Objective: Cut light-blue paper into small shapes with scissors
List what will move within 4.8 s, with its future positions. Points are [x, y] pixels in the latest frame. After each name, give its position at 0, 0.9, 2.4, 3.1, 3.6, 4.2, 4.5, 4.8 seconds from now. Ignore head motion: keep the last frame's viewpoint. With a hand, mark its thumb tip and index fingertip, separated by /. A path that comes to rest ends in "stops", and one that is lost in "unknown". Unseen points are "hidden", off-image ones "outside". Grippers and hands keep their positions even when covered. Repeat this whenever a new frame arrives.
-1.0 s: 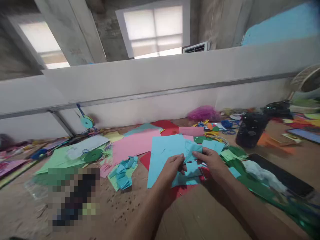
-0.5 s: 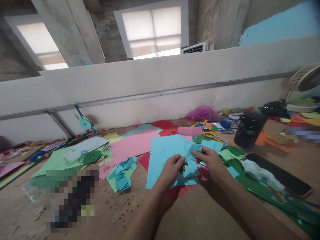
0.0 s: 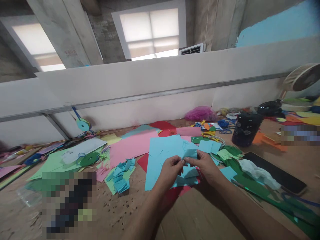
right hand: [185, 158]/[188, 159] [188, 155]/[190, 159] [188, 154]/[192, 160] [191, 152]/[194, 155] [192, 151]/[194, 154] [192, 151]/[194, 154] [191, 152]/[193, 154] [194, 150]/[193, 151]

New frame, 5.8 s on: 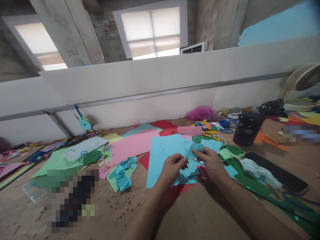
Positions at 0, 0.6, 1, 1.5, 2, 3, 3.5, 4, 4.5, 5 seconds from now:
small folded light-blue paper piece: [194, 151] [194, 150] [191, 155] [184, 158] [181, 163] [179, 155] stops
left hand: [188, 158]/[188, 164] [186, 158]/[186, 162] [186, 160]/[185, 161] [182, 152]/[184, 159] [183, 157]/[179, 161] [185, 156]/[185, 162] [186, 156]/[185, 161] [185, 156]/[183, 159] [184, 155]/[181, 160] [182, 154]/[176, 163]
right hand: [193, 150]/[195, 153] [193, 150]/[194, 152] [189, 155]/[190, 156] [193, 164]/[182, 158] [186, 163]/[183, 161] [187, 156]/[188, 156] [186, 158]/[188, 162] [185, 159]/[188, 163] [185, 160]/[188, 164] [186, 163]/[183, 158]

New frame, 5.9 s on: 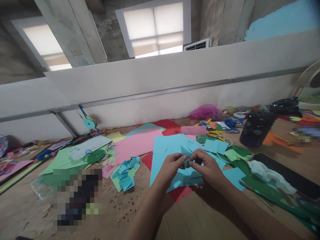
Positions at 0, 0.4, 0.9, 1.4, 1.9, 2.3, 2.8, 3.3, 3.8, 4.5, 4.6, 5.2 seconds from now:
small folded light-blue paper piece: [186, 155] [188, 154] [190, 157] [192, 154] [192, 155] [193, 156] [193, 158] [191, 158] [188, 160] [188, 159] [189, 157] [186, 156]
left hand: [189, 156]/[188, 164] [194, 162]/[193, 162] [191, 167]/[187, 148] [191, 159]/[188, 163] [191, 160]/[189, 164] [191, 157]/[190, 163] [191, 157]/[189, 164] [190, 157]/[187, 164] [186, 156]/[184, 163] [186, 155]/[185, 161] [187, 155]/[187, 160] [186, 154]/[183, 159]
right hand: [189, 162]/[191, 163] [191, 160]/[192, 161] [190, 164]/[194, 165] [191, 159]/[189, 157] [192, 157]/[191, 157] [192, 156]/[191, 156] [192, 156]/[192, 156] [191, 157]/[193, 159] [188, 162]/[193, 166] [188, 161]/[192, 164] [188, 160]/[193, 163] [186, 161]/[190, 166]

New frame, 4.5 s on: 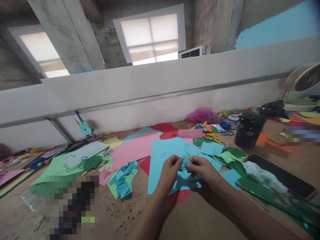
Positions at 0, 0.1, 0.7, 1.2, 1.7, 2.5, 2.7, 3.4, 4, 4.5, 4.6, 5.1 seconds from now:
small folded light-blue paper piece: [186, 162] [186, 160] [183, 160] [180, 167] [181, 168] [182, 167] [183, 167] [185, 164] [185, 164] [186, 163] [186, 163] [185, 160]
right hand: [185, 164]/[189, 167] [185, 163]/[190, 167] [184, 164]/[187, 169] [188, 171]/[182, 168] [189, 176]/[181, 174] [185, 170]/[184, 171] [185, 170]/[187, 174] [185, 166]/[190, 171] [186, 164]/[191, 166] [186, 164]/[191, 167] [186, 164]/[191, 168] [187, 161]/[189, 163]

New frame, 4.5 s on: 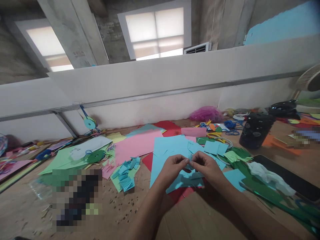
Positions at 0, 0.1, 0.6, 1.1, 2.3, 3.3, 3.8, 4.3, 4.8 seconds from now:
left hand: [191, 159]/[190, 165] [192, 160]/[190, 165] [188, 154]/[187, 161] [188, 157]/[188, 163] [188, 158]/[187, 163] [187, 159]/[184, 158] [191, 158]/[188, 162] stops
right hand: [189, 161]/[194, 164] [189, 162]/[194, 165] [191, 159]/[192, 160] [192, 158]/[194, 161] [191, 159]/[195, 161] [189, 164]/[189, 156] [193, 156]/[193, 159] [191, 159]/[194, 162] [190, 160]/[193, 163]

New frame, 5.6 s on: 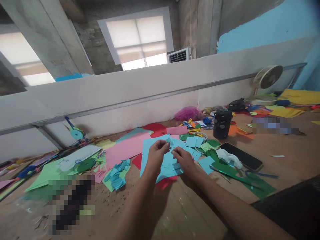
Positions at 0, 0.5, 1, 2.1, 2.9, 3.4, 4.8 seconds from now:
small folded light-blue paper piece: [169, 143] [171, 161] [171, 159] stops
small metal scissors: hidden [179, 154] [183, 146] [178, 154] [178, 157] stops
left hand: [172, 144]/[168, 145] [173, 160]/[169, 161] [173, 159]/[171, 160] stops
right hand: [173, 151]/[172, 155] [185, 157]/[181, 155] [186, 151]/[186, 152] [180, 157]/[180, 161] [180, 160]/[182, 163] stops

